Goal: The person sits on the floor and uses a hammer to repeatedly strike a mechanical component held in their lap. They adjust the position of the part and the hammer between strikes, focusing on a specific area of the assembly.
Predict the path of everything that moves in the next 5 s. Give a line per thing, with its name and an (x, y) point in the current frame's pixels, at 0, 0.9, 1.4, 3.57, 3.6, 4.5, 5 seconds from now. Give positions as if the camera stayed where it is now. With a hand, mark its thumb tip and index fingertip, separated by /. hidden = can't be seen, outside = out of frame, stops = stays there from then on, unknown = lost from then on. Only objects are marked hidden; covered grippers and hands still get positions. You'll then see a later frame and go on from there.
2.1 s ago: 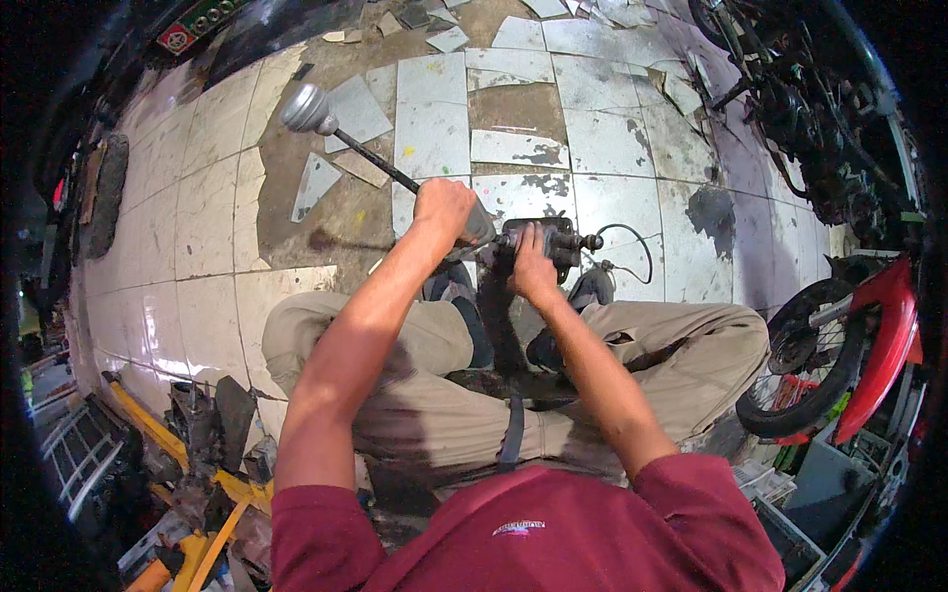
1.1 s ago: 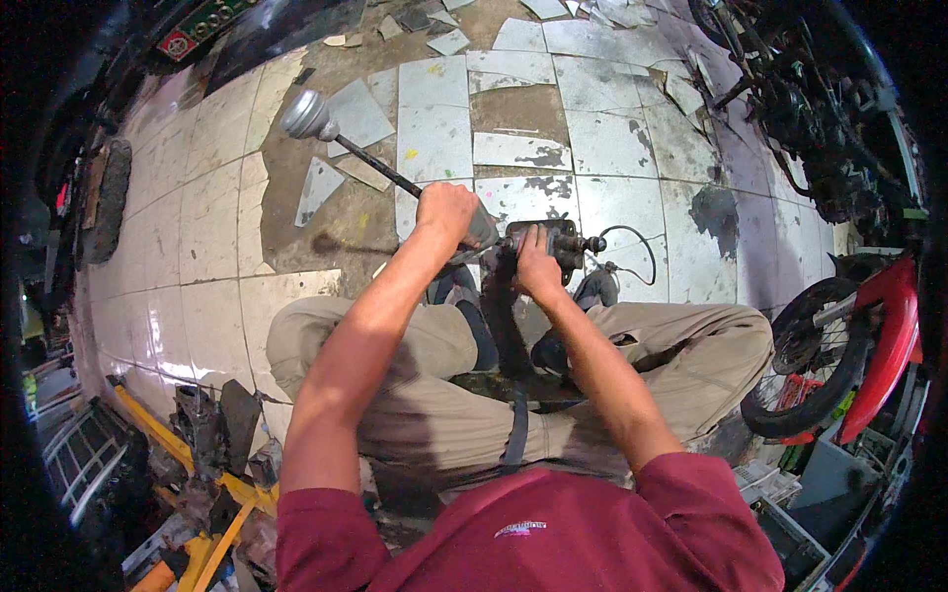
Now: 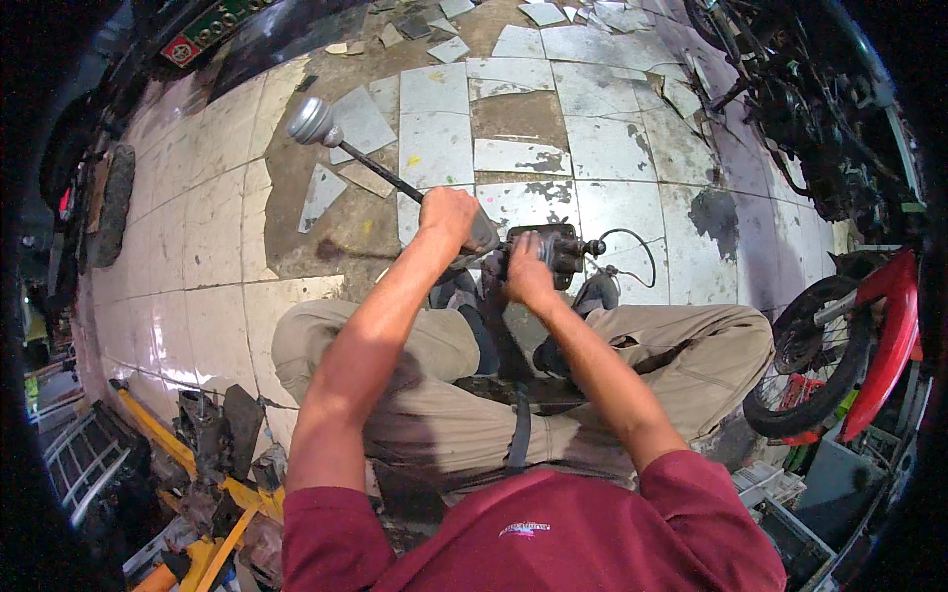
gear shift lever assembly with silver knob, rubber boot and black housing: (481, 232) (481, 230) (479, 230) (487, 225) (487, 225) (471, 230) (456, 225)
small gray piece of sandpaper: hidden hidden hidden (496, 248) (494, 247) (503, 245) (547, 234)
left hand: (461, 230)/(457, 217) (475, 250)/(456, 217) (467, 241)/(453, 216) (474, 245)/(473, 217) (475, 244)/(474, 217) (458, 212)/(437, 207) (446, 201)/(427, 200)
right hand: (507, 283)/(527, 237) (519, 270)/(534, 233) (509, 287)/(528, 239) (495, 261)/(507, 226) (492, 263)/(504, 226) (487, 257)/(501, 230) (533, 238)/(552, 218)

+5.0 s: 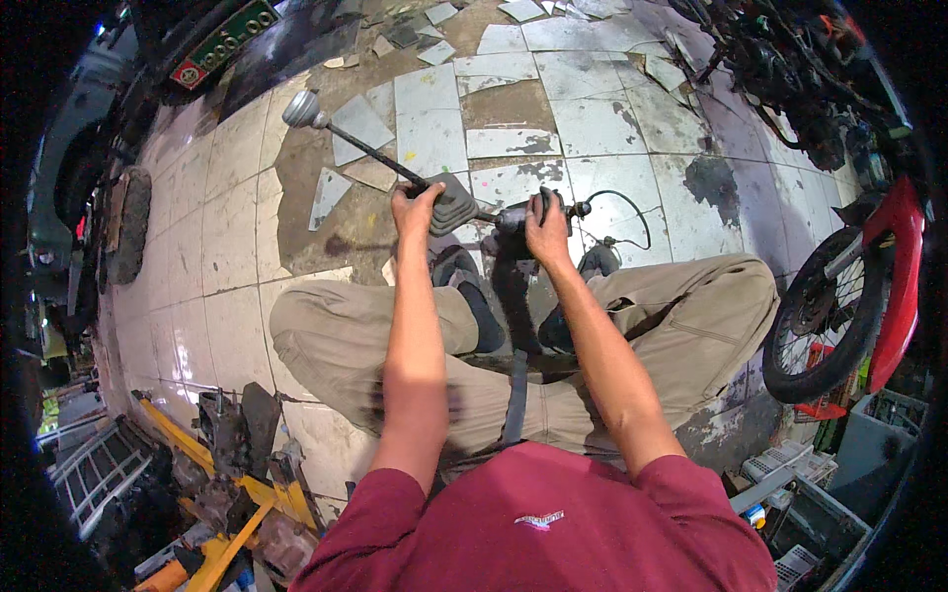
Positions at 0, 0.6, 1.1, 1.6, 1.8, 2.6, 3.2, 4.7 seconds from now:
gear shift lever assembly with silver knob, rubber boot and black housing: (450, 204) (454, 215) (465, 210) (465, 207) (455, 204) (490, 230) (488, 227) (478, 224)
small gray piece of sandpaper: (539, 207) (530, 208) (513, 218) (517, 220) (542, 207) (531, 238) (536, 233) (532, 226)
left hand: (439, 182)/(423, 184) (436, 191)/(424, 190) (436, 190)/(439, 184) (436, 183)/(443, 181) (409, 166)/(429, 171) (436, 188)/(451, 221) (424, 178)/(445, 210) (429, 194)/(462, 216)
right hand: (525, 211)/(543, 192) (537, 217)/(530, 199) (526, 224)/(510, 207) (530, 226)/(517, 212) (538, 214)/(541, 206) (532, 221)/(544, 222) (543, 227)/(555, 223) (528, 226)/(534, 225)

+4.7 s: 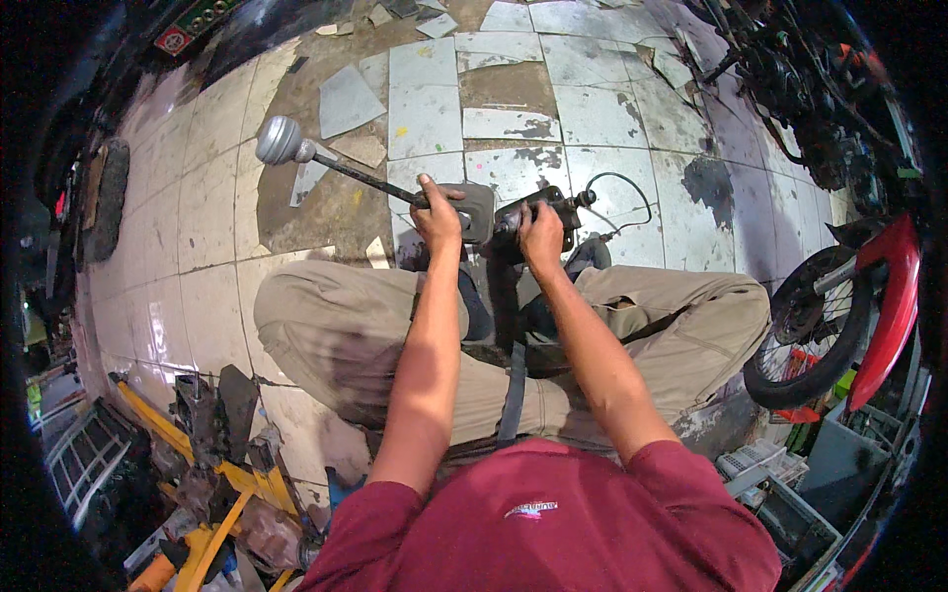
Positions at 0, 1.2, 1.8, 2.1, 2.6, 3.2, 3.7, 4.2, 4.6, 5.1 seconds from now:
right hand: (521, 214)/(528, 213) (517, 214)/(526, 211) (518, 259)/(526, 221) (516, 262)/(525, 221) (515, 248)/(528, 206) (525, 248)/(534, 206) (507, 263)/(526, 219) (512, 251)/(535, 210) (519, 250)/(540, 208) (512, 258)/(528, 215)

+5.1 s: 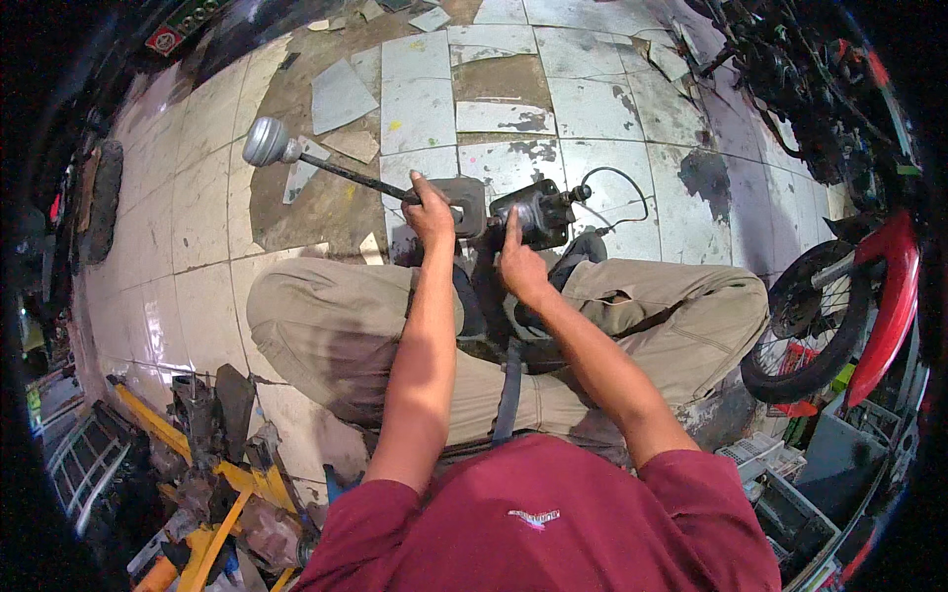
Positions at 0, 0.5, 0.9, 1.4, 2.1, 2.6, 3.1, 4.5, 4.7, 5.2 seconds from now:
small gray piece of sandpaper: (520, 218) (532, 208) (515, 217) (534, 207) (548, 195) (533, 211) (533, 207) hidden hidden hidden
right hand: (508, 251)/(525, 209) (514, 242)/(530, 198) (508, 247)/(517, 206) (522, 239)/(530, 197) (550, 208)/(557, 194) (536, 233)/(536, 208) (534, 229)/(532, 207) (533, 218)/(533, 215) (531, 216)/(530, 214) (535, 223)/(534, 216)

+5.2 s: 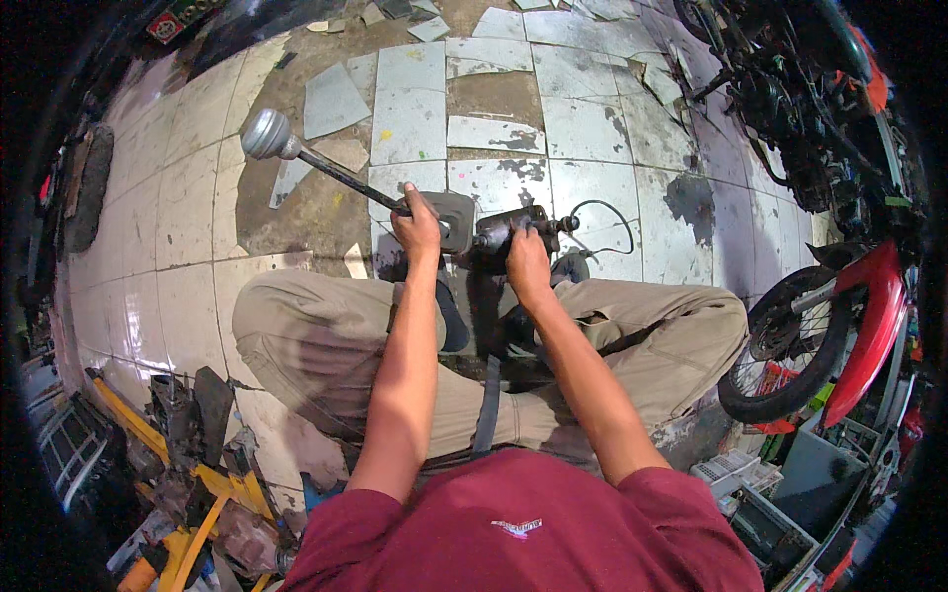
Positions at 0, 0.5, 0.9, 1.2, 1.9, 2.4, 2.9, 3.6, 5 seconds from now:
right hand: (521, 242)/(521, 235) (517, 229)/(516, 224) (518, 232)/(517, 224) (519, 231)/(517, 223) (519, 241)/(519, 228) (505, 254)/(508, 231) (513, 245)/(519, 238) (505, 246)/(511, 238) (515, 256)/(534, 229)

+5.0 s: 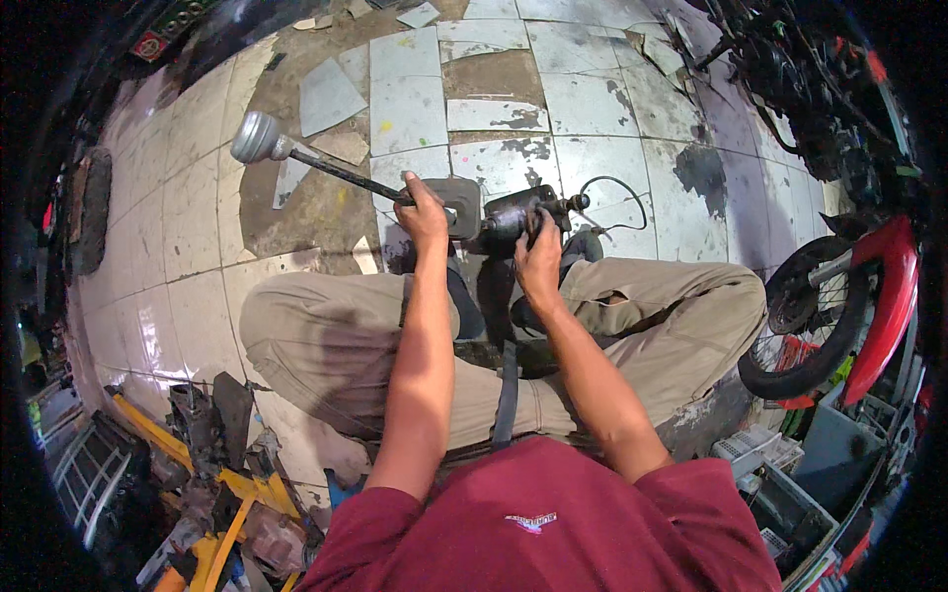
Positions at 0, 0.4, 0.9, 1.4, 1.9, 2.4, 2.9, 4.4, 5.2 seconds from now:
right hand: (525, 239)/(543, 211) (513, 255)/(525, 216) (506, 249)/(528, 206) (503, 257)/(527, 215) (504, 250)/(534, 212) (527, 227)/(536, 197) (511, 255)/(526, 209) (508, 262)/(518, 214) (511, 246)/(525, 199)

